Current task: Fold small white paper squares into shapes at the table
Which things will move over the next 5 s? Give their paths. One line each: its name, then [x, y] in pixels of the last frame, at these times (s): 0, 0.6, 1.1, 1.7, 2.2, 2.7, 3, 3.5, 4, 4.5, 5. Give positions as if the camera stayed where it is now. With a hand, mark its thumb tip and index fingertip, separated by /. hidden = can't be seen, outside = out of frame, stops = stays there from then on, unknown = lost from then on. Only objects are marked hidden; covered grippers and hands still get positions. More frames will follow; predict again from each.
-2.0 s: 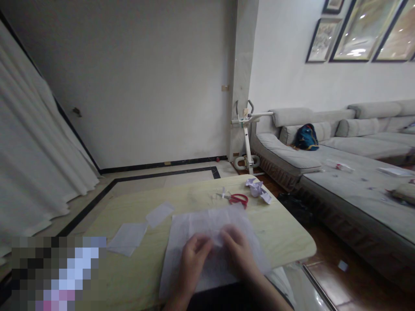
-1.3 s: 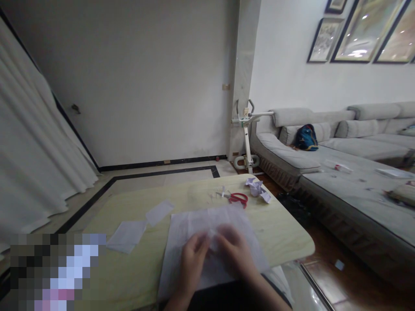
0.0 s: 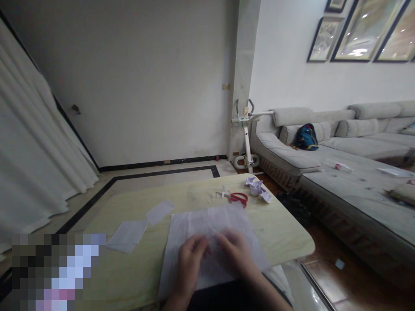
left hand: [208, 236]/[209, 243] [208, 236]/[209, 232] [208, 238]/[208, 240] [208, 240]/[208, 240] [208, 243]/[209, 243] [213, 249]/[216, 247] [215, 255]/[219, 247] [212, 252]/[219, 248] [211, 250]/[215, 248] [210, 250]/[217, 246] [210, 248]/[216, 245]
right hand: [216, 233]/[220, 247] [217, 232]/[219, 244] [215, 235]/[216, 243] [216, 241]/[215, 242] [221, 243]/[219, 245] [221, 240]/[220, 245] [225, 242]/[221, 245] [224, 244]/[219, 245] [221, 246]/[215, 245] stops

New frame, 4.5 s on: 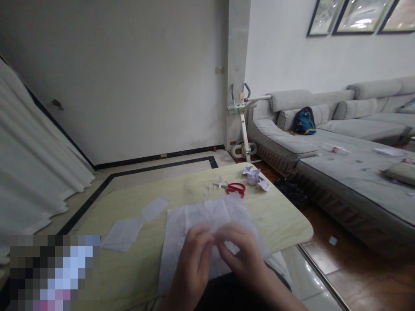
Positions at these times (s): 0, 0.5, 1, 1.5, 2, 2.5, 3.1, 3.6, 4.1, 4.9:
left hand: [208, 245]/[214, 241] [207, 243]/[214, 240] [210, 240]/[215, 244] [212, 243]/[215, 244] [210, 240]/[213, 247] [212, 240]/[214, 242] [204, 233]/[206, 234] [213, 242]/[218, 241] [214, 243]/[221, 242] [216, 244]/[222, 237]
right hand: [219, 241]/[212, 242] [217, 240]/[213, 242] [218, 239]/[218, 243] [218, 240]/[220, 246] [217, 236]/[217, 239] [218, 233]/[221, 241] [215, 236]/[219, 243] stops

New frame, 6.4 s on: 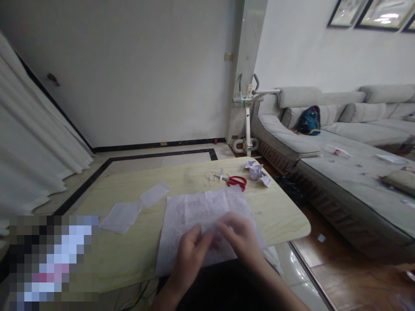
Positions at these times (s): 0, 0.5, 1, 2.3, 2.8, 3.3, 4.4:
left hand: [214, 228]/[214, 240] [215, 229]/[216, 239] [206, 225]/[205, 240] [212, 232]/[210, 241] [214, 235]/[216, 248] [210, 232]/[210, 245] [208, 228]/[210, 243]
right hand: [217, 223]/[219, 232] [217, 223]/[220, 231] [214, 227]/[220, 237] [210, 230]/[207, 229] [216, 225]/[219, 233] [217, 226]/[223, 236] [214, 224]/[222, 240]

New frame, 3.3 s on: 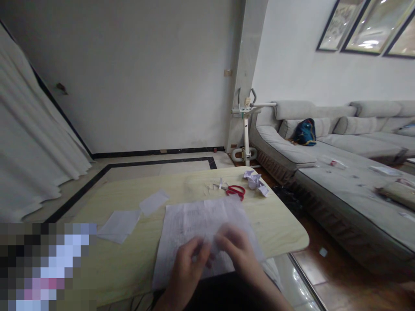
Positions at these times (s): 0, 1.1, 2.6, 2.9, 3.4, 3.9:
left hand: [209, 242]/[209, 255] [207, 237]/[209, 253] [207, 233]/[208, 244] [207, 233]/[207, 249] [197, 243]/[199, 235] [210, 235]/[208, 245]
right hand: [216, 235]/[222, 246] [213, 234]/[220, 251] [214, 231]/[217, 238] [211, 231]/[214, 236] [212, 233]/[216, 242] [214, 230]/[217, 243]

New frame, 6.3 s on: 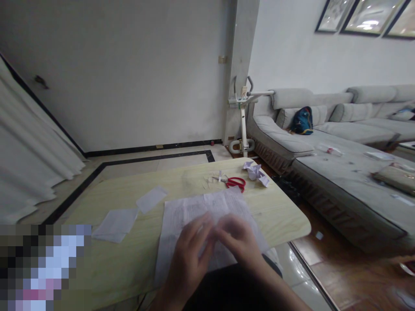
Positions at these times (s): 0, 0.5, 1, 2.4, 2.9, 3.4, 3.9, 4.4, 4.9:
left hand: [210, 238]/[214, 222] [211, 239]/[216, 223] [211, 241]/[217, 225] [209, 236]/[206, 220] [207, 237]/[212, 229] [207, 236]/[209, 226] [207, 234]/[208, 229] [207, 235]/[208, 234] [207, 235]/[208, 239]
right hand: [214, 228]/[217, 232] [216, 230]/[220, 234] [217, 231]/[220, 234] [219, 228]/[222, 233] [218, 233]/[219, 226] [217, 236]/[212, 225] [215, 235]/[212, 229] [215, 236]/[212, 239] [215, 236]/[214, 240]

